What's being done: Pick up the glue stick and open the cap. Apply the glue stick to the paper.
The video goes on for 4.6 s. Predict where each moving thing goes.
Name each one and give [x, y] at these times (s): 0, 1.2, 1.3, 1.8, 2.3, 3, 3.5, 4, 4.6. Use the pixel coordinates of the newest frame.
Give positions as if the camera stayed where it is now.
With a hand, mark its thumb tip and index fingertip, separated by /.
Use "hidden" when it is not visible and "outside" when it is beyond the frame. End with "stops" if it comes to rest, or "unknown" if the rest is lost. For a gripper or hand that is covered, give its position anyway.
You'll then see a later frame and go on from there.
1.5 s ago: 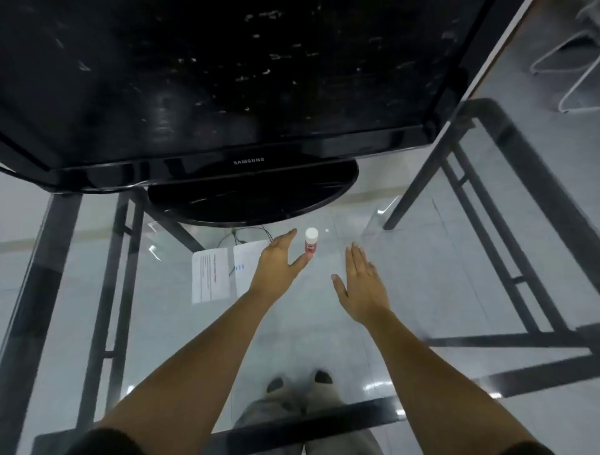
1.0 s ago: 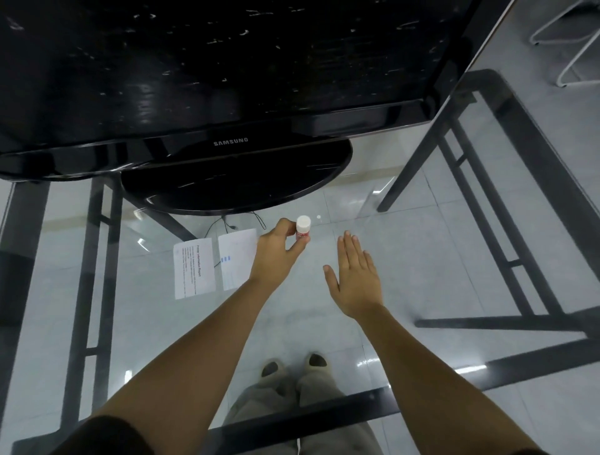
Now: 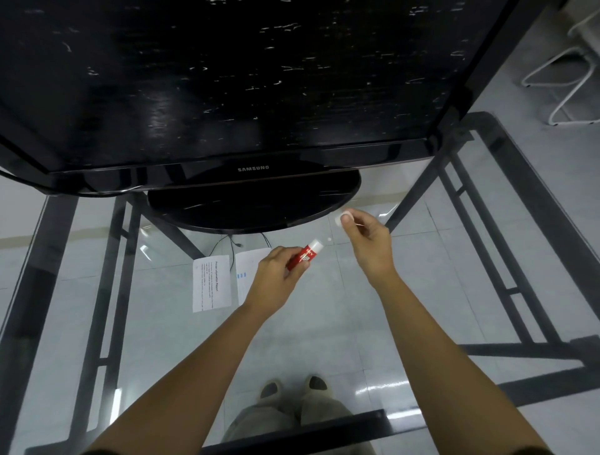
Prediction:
red and white glue stick: [304, 256] [287, 243] [287, 234] [296, 230] [295, 226] [287, 223] [288, 223] [290, 223] [271, 220]
left hand: [307, 260]/[303, 248] [291, 247]/[274, 232] [290, 243]/[263, 232] [275, 241]/[276, 239] [283, 247]/[280, 243] [272, 241]/[270, 230] [259, 235]/[271, 231] [268, 241]/[271, 232] [255, 246]/[249, 230]
right hand: [340, 219]/[339, 214] [327, 229]/[333, 217] [320, 226]/[318, 221] [304, 217]/[301, 229] [300, 220]/[295, 226] [291, 214]/[286, 219] [290, 216]/[285, 221] [291, 217]/[287, 222] [273, 222]/[268, 214]

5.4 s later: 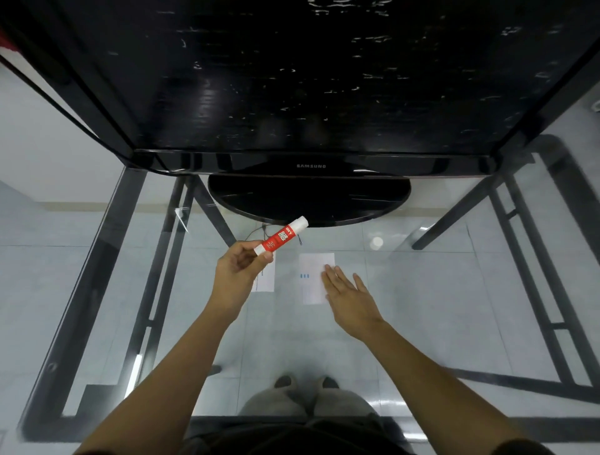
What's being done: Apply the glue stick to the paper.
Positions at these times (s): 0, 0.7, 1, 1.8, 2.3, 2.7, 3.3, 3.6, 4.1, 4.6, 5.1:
red and white glue stick: [280, 237] [290, 278] [306, 285] [305, 273] [319, 285] [315, 265] [319, 262] [323, 266] [314, 248] [329, 263] [328, 251]
left hand: [271, 255]/[267, 246] [299, 284]/[285, 267] [315, 296]/[308, 279] [316, 288]/[310, 272] [324, 294]/[321, 279] [321, 274]/[316, 261] [325, 273]/[321, 260] [327, 274]/[324, 259] [320, 254]/[314, 244] [333, 271]/[330, 257] [334, 259]/[329, 246]
right hand: [330, 293]/[327, 268] [333, 300]/[335, 275] [331, 299]/[336, 272] [332, 300]/[338, 271] [331, 299]/[338, 270] [332, 299]/[337, 271] [331, 300]/[337, 272] [331, 299]/[334, 278] [334, 302]/[335, 285] [338, 309]/[337, 285] [337, 309]/[337, 286]

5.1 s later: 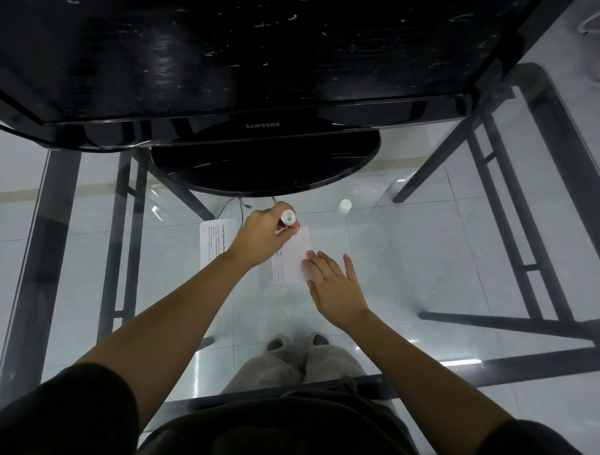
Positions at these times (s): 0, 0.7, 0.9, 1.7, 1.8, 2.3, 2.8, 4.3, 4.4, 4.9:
red and white glue stick: [291, 221] [297, 218] [296, 226] [295, 230] [295, 230] [294, 243] [285, 257] [282, 262] [278, 258] [270, 249]
left hand: [297, 229]/[292, 215] [305, 228]/[299, 214] [301, 231]/[295, 218] [301, 241]/[296, 224] [300, 238]/[295, 222] [301, 256]/[296, 240] [292, 266]/[287, 250] [288, 269]/[280, 253] [285, 266]/[277, 250] [268, 248]/[256, 251]
right hand: [307, 280]/[306, 257] [307, 280]/[305, 258] [307, 281]/[305, 257] [305, 314]/[305, 279] [304, 313]/[305, 279] [304, 316]/[305, 280] [304, 316]/[305, 280] [302, 308]/[302, 275] [301, 307]/[301, 274] [299, 300]/[300, 274]

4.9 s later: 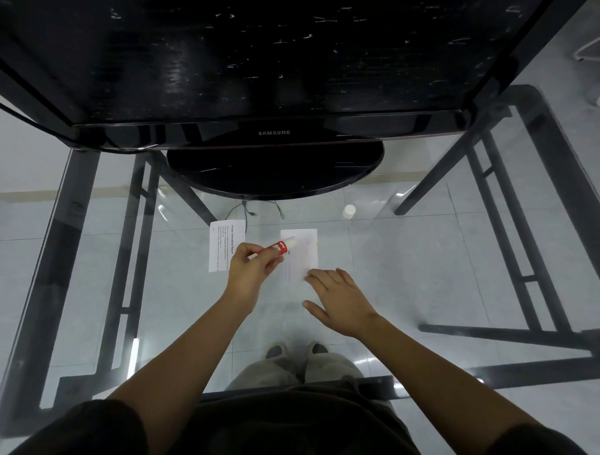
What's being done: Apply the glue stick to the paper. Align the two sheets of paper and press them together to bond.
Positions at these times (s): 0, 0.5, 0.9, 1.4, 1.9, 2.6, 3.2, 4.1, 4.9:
red and white glue stick: [277, 249] [295, 232] [323, 202] [335, 202] stops
paper sheet with blue marks: [299, 255] [299, 255] [299, 255] [299, 255] [299, 255] [296, 253] [322, 244] [285, 239] [282, 254]
paper sheet with black text: [226, 245] [226, 245] [226, 245] [226, 245] [226, 245] [255, 256] [277, 253] [280, 266] hidden
left hand: [275, 247]/[264, 250] [295, 233]/[291, 229] [330, 211]/[321, 196] [340, 211]/[333, 196] [267, 229]/[267, 209] [253, 268]/[250, 249] [269, 266]/[268, 245] [278, 226]/[279, 240] [268, 248]/[269, 245]
right hand: [303, 299]/[305, 274] [316, 269]/[321, 247] [329, 261]/[348, 232] [329, 261]/[348, 232] [320, 262]/[336, 236] [295, 264]/[321, 235] [329, 251]/[332, 243] [294, 257]/[291, 244] [302, 245]/[305, 238]

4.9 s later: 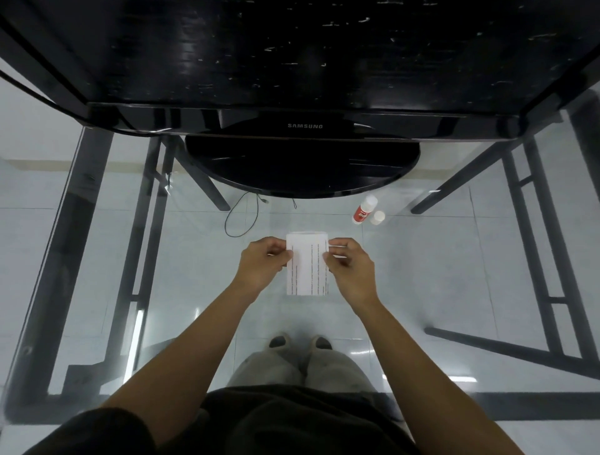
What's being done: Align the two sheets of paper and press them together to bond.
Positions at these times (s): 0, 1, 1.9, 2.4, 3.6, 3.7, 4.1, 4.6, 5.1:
left hand: [289, 251]/[290, 249] [289, 243]/[285, 245] [289, 244]/[287, 245] [288, 245]/[288, 245] [289, 263]/[297, 237] [290, 273]/[299, 243] [281, 310]/[297, 281] [293, 271]/[296, 237] [284, 297]/[294, 266]
right hand: [326, 251]/[330, 245] [327, 245]/[331, 240] [326, 246]/[331, 241] [325, 249]/[330, 244] [313, 266]/[313, 237] stops

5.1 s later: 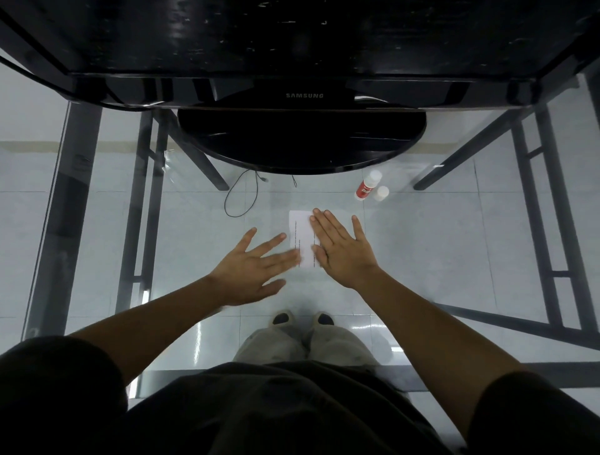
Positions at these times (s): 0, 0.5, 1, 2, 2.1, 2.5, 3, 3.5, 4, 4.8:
left hand: [286, 276]/[297, 245] [295, 247]/[291, 217] stops
right hand: [314, 246]/[314, 215] [318, 252]/[324, 216] [329, 284]/[326, 251] [319, 280]/[318, 246] [331, 276]/[332, 243] [309, 268]/[310, 234] [308, 258]/[312, 224] [324, 267]/[326, 237] [335, 269]/[327, 239] [323, 245]/[326, 213]

